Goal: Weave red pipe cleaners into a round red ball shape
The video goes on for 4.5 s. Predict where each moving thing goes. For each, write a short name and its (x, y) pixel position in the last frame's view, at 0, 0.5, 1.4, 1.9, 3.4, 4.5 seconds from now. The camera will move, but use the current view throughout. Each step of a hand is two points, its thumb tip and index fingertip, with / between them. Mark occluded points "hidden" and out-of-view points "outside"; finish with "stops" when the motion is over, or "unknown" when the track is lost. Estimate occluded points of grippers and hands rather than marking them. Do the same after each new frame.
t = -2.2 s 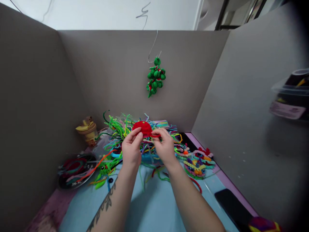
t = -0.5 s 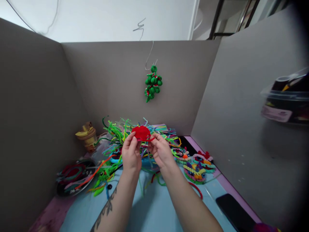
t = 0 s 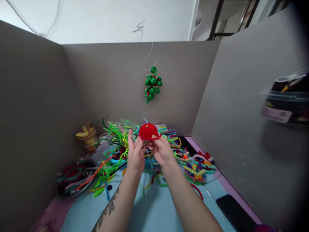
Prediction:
red woven pipe cleaner ball: (148, 131) (146, 139) (148, 137) (148, 136) (142, 140) (146, 146)
left hand: (141, 138)/(133, 129) (147, 144)/(142, 130) (149, 143)/(142, 132) (148, 145)/(141, 131) (144, 139)/(139, 132) (151, 149)/(148, 135)
right hand: (151, 137)/(152, 136) (153, 136)/(150, 136) (152, 136)/(151, 133) (152, 139)/(150, 136) (148, 141)/(149, 143) (153, 142)/(151, 138)

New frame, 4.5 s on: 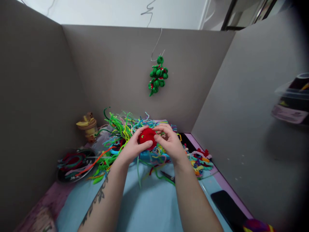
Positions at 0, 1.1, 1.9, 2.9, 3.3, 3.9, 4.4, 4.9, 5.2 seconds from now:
red woven pipe cleaner ball: (147, 138) (146, 130) (143, 126) (144, 124) (140, 124) (145, 124) stops
left hand: (152, 142)/(149, 127) (144, 132)/(136, 125) (144, 133)/(140, 125) (145, 134)/(137, 125) (139, 131)/(134, 124) (138, 130)/(135, 124) (140, 133)/(136, 126) (143, 133)/(139, 127) (146, 134)/(141, 128)
right hand: (154, 135)/(153, 131) (154, 130)/(156, 125) (153, 133)/(153, 136) (151, 131)/(155, 132) (151, 133)/(149, 134) (153, 136)/(148, 135) (154, 133)/(152, 136) (153, 131)/(153, 130) (154, 129)/(156, 129)

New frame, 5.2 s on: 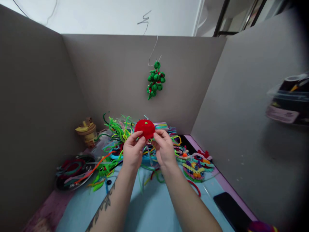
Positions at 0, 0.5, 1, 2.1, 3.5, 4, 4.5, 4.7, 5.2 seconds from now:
red woven pipe cleaner ball: (145, 129) (147, 132) (151, 131) (149, 131) stops

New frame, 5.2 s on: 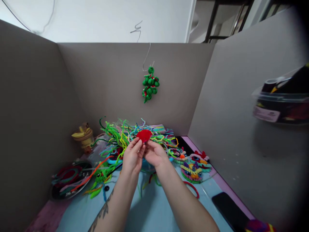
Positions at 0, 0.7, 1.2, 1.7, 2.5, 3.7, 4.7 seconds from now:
red woven pipe cleaner ball: (144, 136) (144, 136) (141, 135) (138, 132) (142, 134) stops

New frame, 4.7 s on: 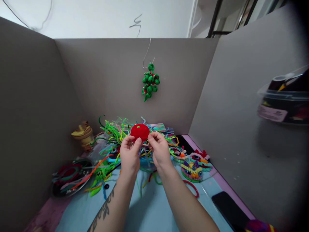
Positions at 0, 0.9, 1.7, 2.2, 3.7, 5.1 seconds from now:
red woven pipe cleaner ball: (140, 132) (142, 135) (145, 135) (142, 135) (149, 144) (140, 141)
left hand: (140, 139)/(134, 138) (144, 141)/(140, 136) (145, 140)/(131, 132) (143, 140)/(125, 132) (151, 149)/(145, 131) (147, 147)/(138, 131)
right hand: (149, 135)/(150, 137) (148, 137)/(149, 138) (150, 135)/(150, 134) (148, 136)/(148, 137) (151, 142)/(150, 144) (148, 143)/(147, 141)

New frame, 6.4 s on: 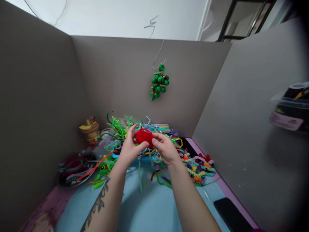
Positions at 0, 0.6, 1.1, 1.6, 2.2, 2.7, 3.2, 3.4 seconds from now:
red woven pipe cleaner ball: (144, 137) (148, 141) (148, 143) (148, 142) (150, 142) (148, 144) (147, 145) (145, 145)
left hand: (148, 142)/(137, 126) (144, 140)/(143, 136) (144, 142)/(142, 136) (146, 142)/(143, 137) (147, 142)/(145, 136) (148, 144)/(147, 138) (151, 144)/(150, 141) (150, 144)/(150, 142)
right hand: (151, 139)/(150, 136) (155, 140)/(153, 138) (151, 144)/(154, 138) (153, 144)/(156, 140) (152, 143)/(152, 136) (152, 144)/(151, 141) (154, 141)/(152, 141) (153, 142)/(152, 145)

